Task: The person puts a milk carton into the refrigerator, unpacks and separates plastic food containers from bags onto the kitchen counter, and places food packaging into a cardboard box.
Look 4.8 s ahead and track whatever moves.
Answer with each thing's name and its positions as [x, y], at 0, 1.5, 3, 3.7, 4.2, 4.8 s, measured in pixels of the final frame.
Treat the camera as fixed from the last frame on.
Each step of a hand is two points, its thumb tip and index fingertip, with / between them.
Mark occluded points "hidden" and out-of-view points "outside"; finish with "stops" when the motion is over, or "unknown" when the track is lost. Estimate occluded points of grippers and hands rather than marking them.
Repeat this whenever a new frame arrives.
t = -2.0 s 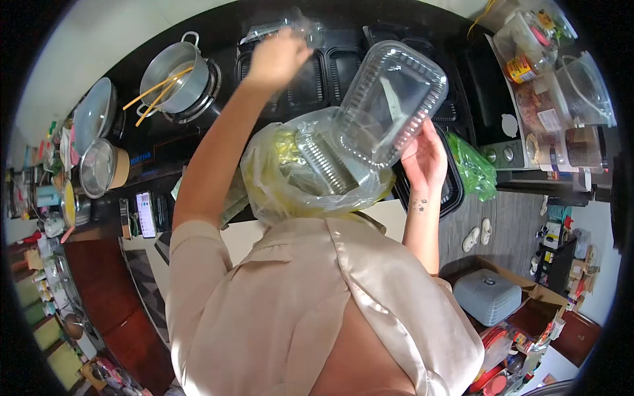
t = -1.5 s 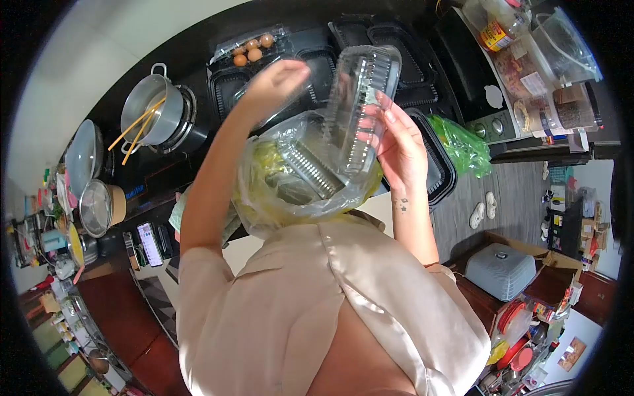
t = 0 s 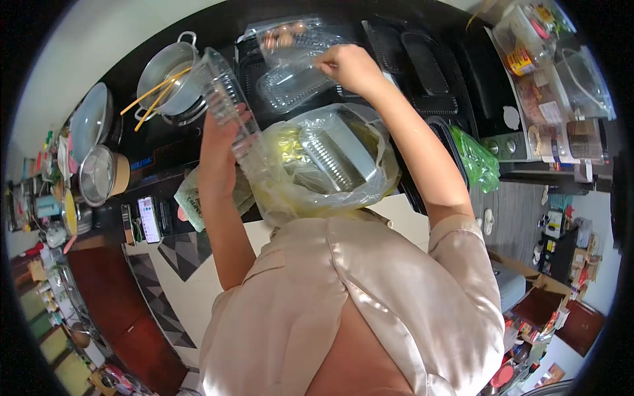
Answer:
clear plastic lid: [295, 51] [296, 68] [296, 68] [295, 75] [300, 62] [305, 74]
clear plastic lid: [233, 114] [285, 113] [275, 95] [219, 128] [293, 66] [305, 74]
left hand: [229, 117]/[217, 97] [290, 127]/[247, 83] [286, 126]/[231, 84] [165, 145]/[217, 106] [247, 89]/[241, 77] [349, 155]/[341, 159]
right hand: [319, 67]/[318, 62] [306, 106]/[281, 106] [307, 108]/[295, 112] [322, 71]/[318, 60] [329, 64]/[330, 76] [363, 135]/[360, 131]

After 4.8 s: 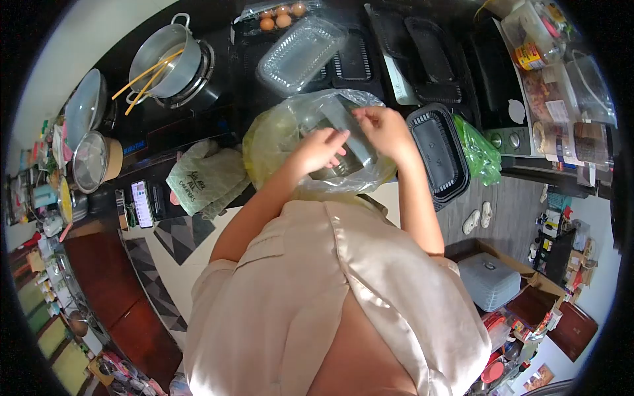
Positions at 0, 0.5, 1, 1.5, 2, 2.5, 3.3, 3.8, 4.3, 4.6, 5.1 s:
stack of clear plastic lids: [342, 137] [342, 137] [336, 140] [337, 149] [344, 143] stops
clear plastic lid: hidden hidden hidden [305, 135] [327, 87] [322, 62] [310, 45] stops
clear plastic lid: hidden hidden hidden [310, 136] [338, 95] [403, 80] [410, 71] [378, 54] [308, 21] [318, 27] [318, 27]
clear plastic lid: hidden hidden hidden [306, 138] [336, 90] [402, 77] [398, 74] [403, 66] [402, 78] [375, 71] outside
left hand: [346, 139]/[338, 143] [331, 138]/[336, 141] [323, 140]/[325, 145] [297, 149]/[309, 148] [334, 119]/[338, 119] [317, 90]/[326, 94] [400, 90]/[401, 96] [381, 76]/[374, 83] [347, 51]/[327, 49] [380, 86]/[379, 95] [313, 5]/[297, 4]
right hand: [361, 118]/[358, 114] [351, 148]/[350, 125] [339, 154]/[340, 128] [349, 141]/[350, 124] [352, 153]/[384, 84] [410, 117]/[407, 84] [393, 111]/[417, 84] [386, 111]/[424, 77] [411, 108]/[410, 89] [368, 110]/[402, 82] [396, 117]/[406, 98]

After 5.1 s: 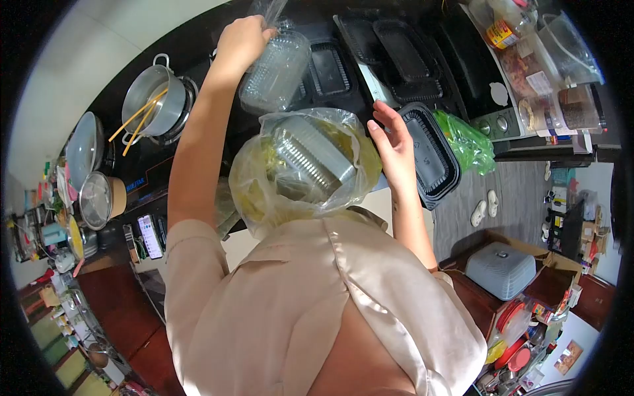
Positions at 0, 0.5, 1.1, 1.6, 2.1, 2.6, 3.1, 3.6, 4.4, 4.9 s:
yellow plastic bag: [302, 173] [310, 172] [279, 182] [307, 167] [303, 164] [303, 164] [303, 164] [265, 189] [262, 185] [303, 165]
stack of clear plastic lids: [315, 153] [312, 151] [343, 125] [439, 149] [440, 152] [432, 151] [497, 137] [319, 156] [289, 192] [291, 194]
stack of black plastic trays: [430, 153] [430, 153] [430, 153] [430, 153] [430, 153] [407, 179] [433, 136] [259, 181] [256, 209] hidden
clear plastic lid: [266, 15] [252, 41] stops
left hand: [275, 30]/[261, 31] [283, 150]/[256, 141] [231, 166]/[231, 144] [241, 138]/[236, 122] [387, 125]/[387, 112] [368, 160]/[376, 168] [391, 185]/[402, 173] [291, 211]/[301, 197] [239, 180]/[243, 186] [296, 245]/[291, 241]
right hand: [369, 124]/[378, 104] [315, 163]/[320, 135] [361, 150]/[366, 112] [455, 150]/[445, 134] [448, 143]/[443, 138] [442, 141]/[431, 143] [503, 135]/[483, 107] [326, 133]/[284, 132] [300, 157]/[270, 158] [349, 109]/[348, 114]

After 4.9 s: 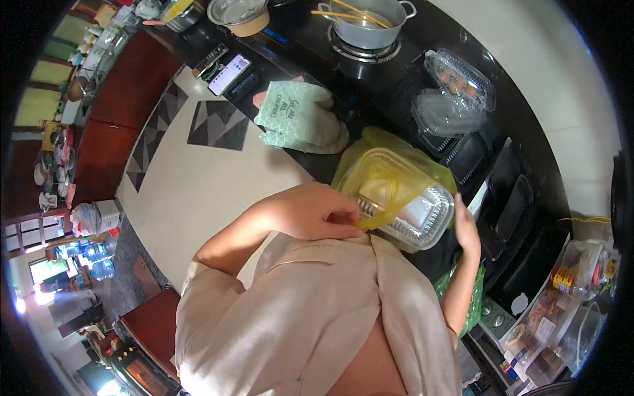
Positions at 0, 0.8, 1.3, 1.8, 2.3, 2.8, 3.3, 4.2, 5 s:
yellow plastic bag: [394, 186] [448, 321] [290, 386] [218, 382] [188, 394] outside outside outside hidden
stack of clear plastic lids: [398, 200] [434, 291] [298, 367] [226, 371] [191, 377] outside outside hidden hidden
left hand: [351, 228]/[347, 220] [360, 284]/[380, 291] [299, 340]/[316, 347] [222, 354]/[234, 357] [268, 341]/[275, 338] [263, 382]/[275, 380] outside outside [296, 321]/[301, 306]
right hand: [455, 198]/[448, 198] [385, 285]/[388, 283] [279, 356]/[272, 362] [220, 368]/[213, 365] [199, 386]/[194, 382] outside outside outside [358, 335]/[367, 327]

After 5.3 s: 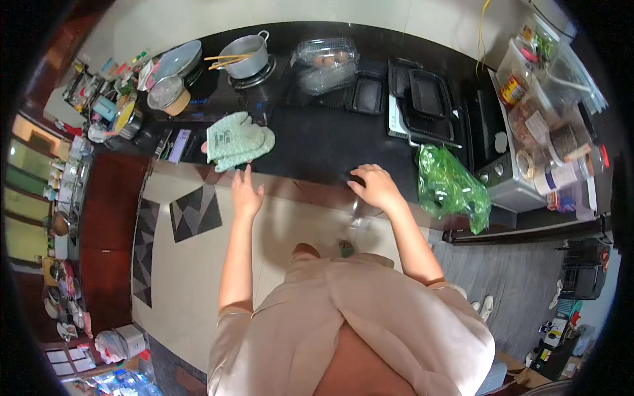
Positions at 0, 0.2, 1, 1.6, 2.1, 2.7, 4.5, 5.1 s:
clear plastic lid: [327, 77] [327, 77] [327, 77] [323, 79] [329, 84] [321, 85] [329, 39] [329, 39]
clear plastic lid: hidden hidden hidden [319, 71] [325, 73] [317, 74] [325, 31] hidden
clear plastic lid: hidden hidden hidden [319, 71] [325, 73] [317, 74] [325, 31] hidden
clear plastic lid: hidden hidden hidden [319, 71] [325, 73] [316, 74] [325, 31] hidden
clear plastic lid: hidden hidden hidden [321, 68] [326, 72] [315, 74] [325, 31] hidden
clear plastic lid: [325, 53] [325, 53] [325, 50] [328, 74] [330, 79] [317, 84] [329, 38] [329, 38]
mint green oven mitts: [238, 141] [237, 135] [207, 129] [213, 140] stops
left hand: [263, 187]/[249, 166] [254, 163]/[247, 137] [243, 121]/[241, 114] [317, 61]/[315, 75] [317, 75]/[315, 79] [311, 81]/[323, 87] [324, 81]/[332, 83] [263, 140]/[276, 144]
right hand: [351, 183]/[354, 173] [335, 149]/[338, 141] [315, 57]/[314, 54] [341, 79]/[331, 62] [354, 69]/[355, 64] [341, 76]/[342, 69] [368, 95]/[370, 98] [231, 119]/[223, 140]

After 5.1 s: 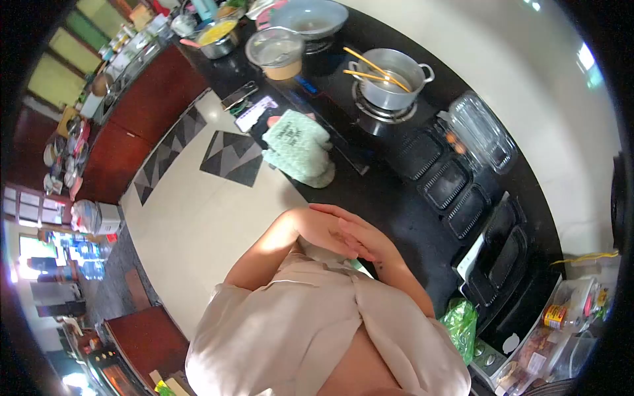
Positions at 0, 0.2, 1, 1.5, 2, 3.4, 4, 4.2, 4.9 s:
left hand: [357, 257]/[365, 257] [287, 243]/[297, 241] [142, 194]/[147, 184] [126, 123]/[131, 119] [152, 72]/[159, 69] outside outside outside outside
right hand: [342, 217]/[315, 211] [276, 219]/[266, 206] [155, 168]/[162, 166] [144, 102]/[148, 99] [207, 36]/[211, 42] [248, 12]/[251, 14] [247, 10]/[250, 11] [248, 8]/[252, 7] [255, 5]/[259, 4]

